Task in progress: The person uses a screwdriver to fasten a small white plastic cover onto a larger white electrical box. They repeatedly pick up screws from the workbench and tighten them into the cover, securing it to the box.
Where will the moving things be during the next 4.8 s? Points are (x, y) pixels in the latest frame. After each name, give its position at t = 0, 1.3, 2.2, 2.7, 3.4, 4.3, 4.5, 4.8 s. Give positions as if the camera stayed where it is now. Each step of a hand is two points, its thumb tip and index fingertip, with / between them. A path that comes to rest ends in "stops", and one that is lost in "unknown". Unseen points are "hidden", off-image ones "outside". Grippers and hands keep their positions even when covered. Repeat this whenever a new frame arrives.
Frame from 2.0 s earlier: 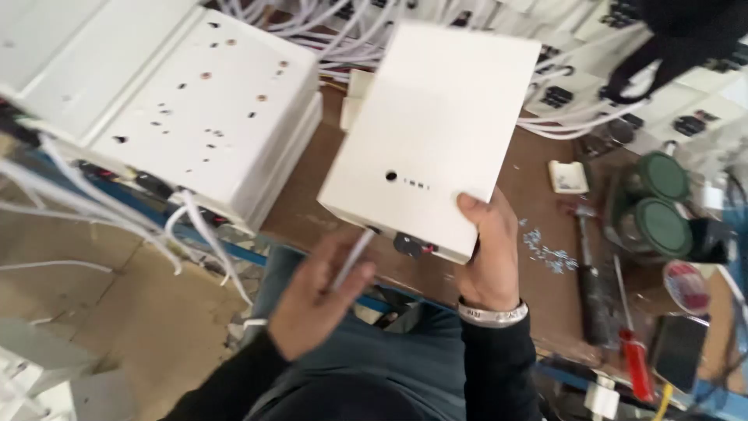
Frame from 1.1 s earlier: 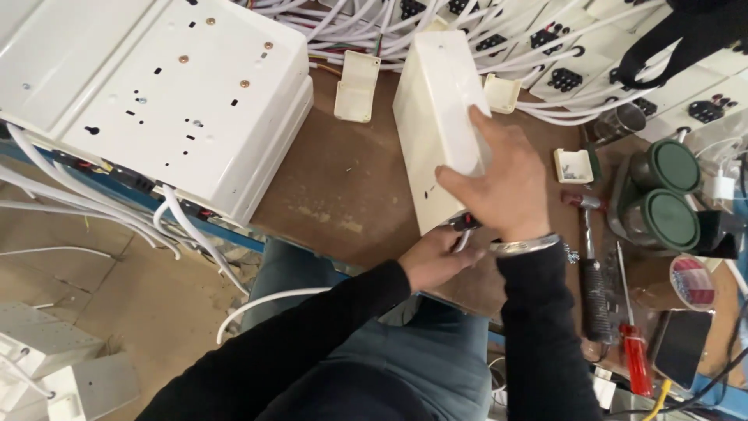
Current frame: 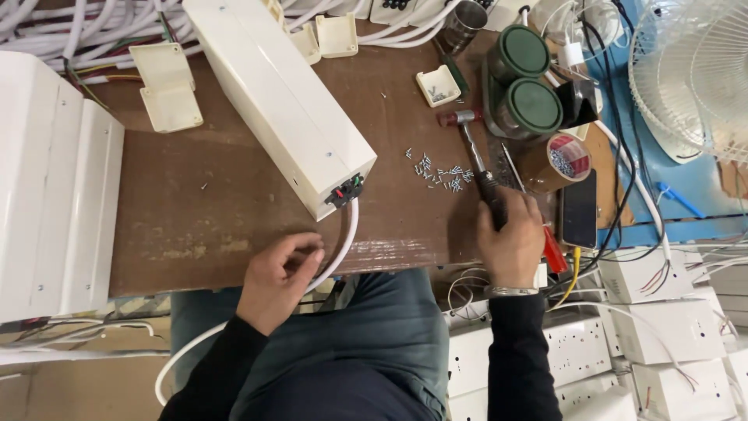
red-handled screwdriver: (547, 239) (422, 233) (420, 245) (348, 283) (292, 335) (320, 325) (323, 322) (320, 309)
small white plastic cover: (172, 108) (172, 108) (210, 181) (308, 285) (286, 295) stops
small white plastic cover: (161, 66) (161, 66) (161, 66) (161, 66) (161, 66) (164, 67) (166, 57) (176, 88)
left hand: (318, 255)/(315, 241) (195, 189)/(188, 177) (143, 171)/(175, 140) (282, 236)/(280, 214) (246, 240)/(245, 229) (201, 95)/(153, 53) (175, 82)/(149, 54) (185, 136)/(165, 94)
right hand: (484, 205)/(499, 189) (434, 238)/(434, 217) (432, 258)/(430, 228) (351, 301)/(353, 266) (294, 330)/(286, 325) (319, 329)/(314, 321) (326, 327)/(319, 319) (320, 318)/(311, 315)

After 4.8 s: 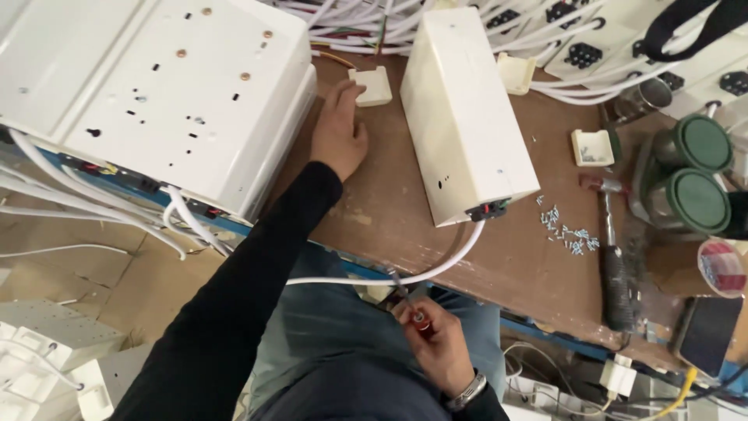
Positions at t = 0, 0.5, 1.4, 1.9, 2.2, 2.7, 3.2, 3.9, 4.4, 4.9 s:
red-handled screwdriver: (418, 318) (429, 313) (419, 291) (418, 292) (415, 289) (419, 270) (398, 216) (400, 296) (405, 298) (412, 301)
small white plastic cover: (372, 87) (367, 106) (376, 286) (377, 290) (375, 287) (377, 273) (368, 221) (375, 207) stops
small metal screw: (354, 161) (354, 161) (354, 161) (350, 167) (348, 171) (345, 176) (343, 187) (342, 193) (346, 199) (355, 204)
left hand: (358, 126)/(361, 89) (360, 123)/(355, 101) (357, 191)/(356, 182) (351, 167)/(344, 162) (349, 170)/(341, 161) (353, 179)/(346, 174) (336, 190)/(342, 184) (329, 187)/(341, 198) (337, 191)/(343, 199) (343, 196)/(350, 201)
right hand: (410, 326)/(405, 319) (412, 319)/(410, 313) (392, 293)/(390, 276) (391, 295)/(390, 277) (389, 292)/(388, 275) (396, 272)/(391, 270) (378, 223)/(385, 218) (394, 312)/(397, 278) (401, 310)/(403, 276) (402, 317)/(406, 286)

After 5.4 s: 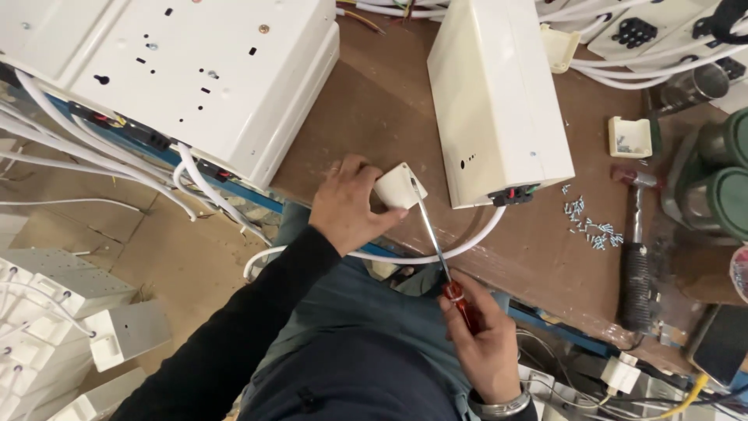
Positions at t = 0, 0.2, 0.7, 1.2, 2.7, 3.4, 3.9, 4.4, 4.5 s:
red-handled screwdriver: (453, 290) (463, 302) (450, 317) (471, 327) (508, 326) (510, 326) stops
small white plastic cover: (400, 188) (405, 192) (406, 177) (453, 212) (522, 201) (521, 196) stops
small metal screw: (413, 180) (426, 185) (399, 210) hidden hidden hidden hidden hidden hidden
left hand: (400, 212)/(376, 176) (401, 214)/(383, 176) (395, 186)/(392, 162) (433, 231)/(438, 204) (516, 212)/(516, 208) (508, 212)/(509, 208) (494, 231)/(507, 233) (486, 223)/(500, 224) (487, 220)/(501, 224)
right hand: (442, 304)/(452, 274) (452, 315)/(462, 285) (449, 336)/(450, 304) (459, 338)/(473, 312) (500, 345)/(523, 315) (506, 341)/(523, 322) (531, 343)/(513, 326) (528, 350)/(501, 347) (537, 348)/(497, 350)

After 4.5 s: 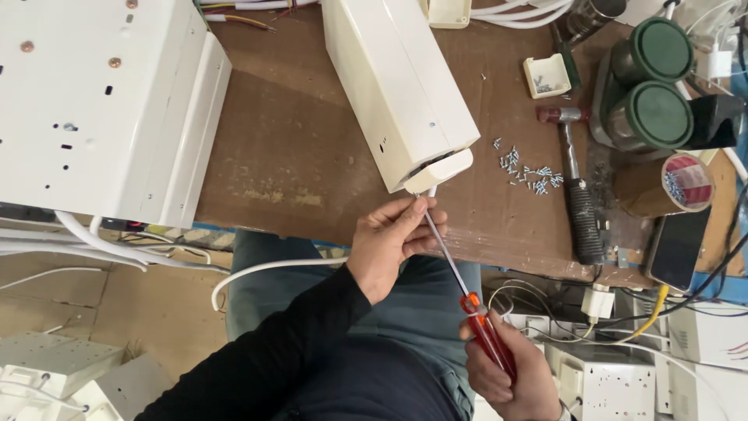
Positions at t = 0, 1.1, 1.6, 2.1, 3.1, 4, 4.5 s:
red-handled screwdriver: (471, 304) (471, 304) (468, 303) (469, 304) (458, 304) stops
right hand: (495, 318)/(460, 328) (504, 328)/(470, 350) (494, 327)/(464, 344) (479, 331)/(458, 334) (470, 326)/(456, 315) (445, 334)/(470, 303) (465, 319)/(455, 306)

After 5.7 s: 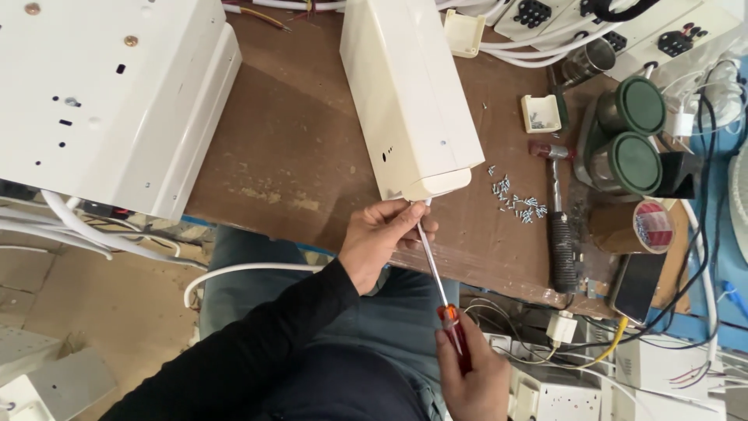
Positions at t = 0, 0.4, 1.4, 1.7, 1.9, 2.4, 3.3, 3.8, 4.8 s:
right hand: (455, 335)/(448, 315) (444, 342)/(448, 313) (471, 336)/(438, 326) (469, 335)/(434, 346) (448, 339)/(434, 323) (453, 347)/(445, 326) (460, 327)/(428, 340) (456, 325)/(425, 333) (433, 328)/(419, 316)

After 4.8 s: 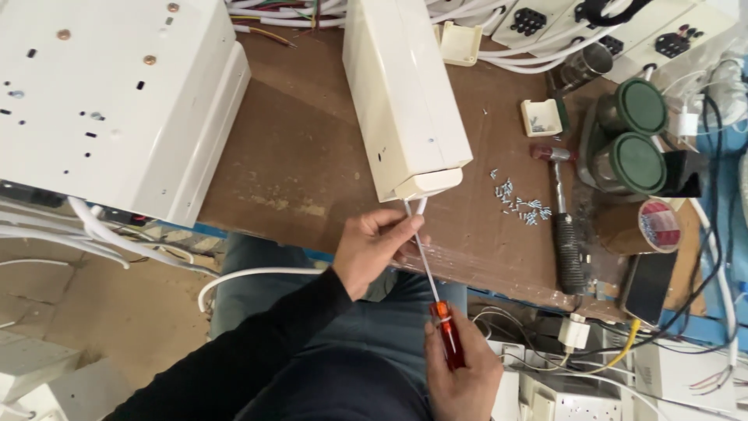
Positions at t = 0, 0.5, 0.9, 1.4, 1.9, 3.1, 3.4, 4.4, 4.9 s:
red-handled screwdriver: (441, 311) (444, 311) (441, 312) (439, 310) (437, 308) (433, 312) (440, 307) (457, 289) (466, 284)
left hand: (414, 220)/(421, 221) (412, 214)/(426, 219) (408, 211)/(426, 216) (414, 214)/(428, 225) (409, 210)/(427, 221) (404, 208)/(424, 217) (404, 209)/(424, 216) (412, 185)/(431, 194) (413, 191)/(427, 198)
right hand: (435, 328)/(421, 317) (436, 330)/(454, 299) (451, 328)/(437, 302) (447, 323)/(445, 300) (446, 322)/(436, 301) (459, 327)/(438, 300) (427, 326)/(451, 295) (457, 299)/(465, 275) (469, 295)/(479, 265)

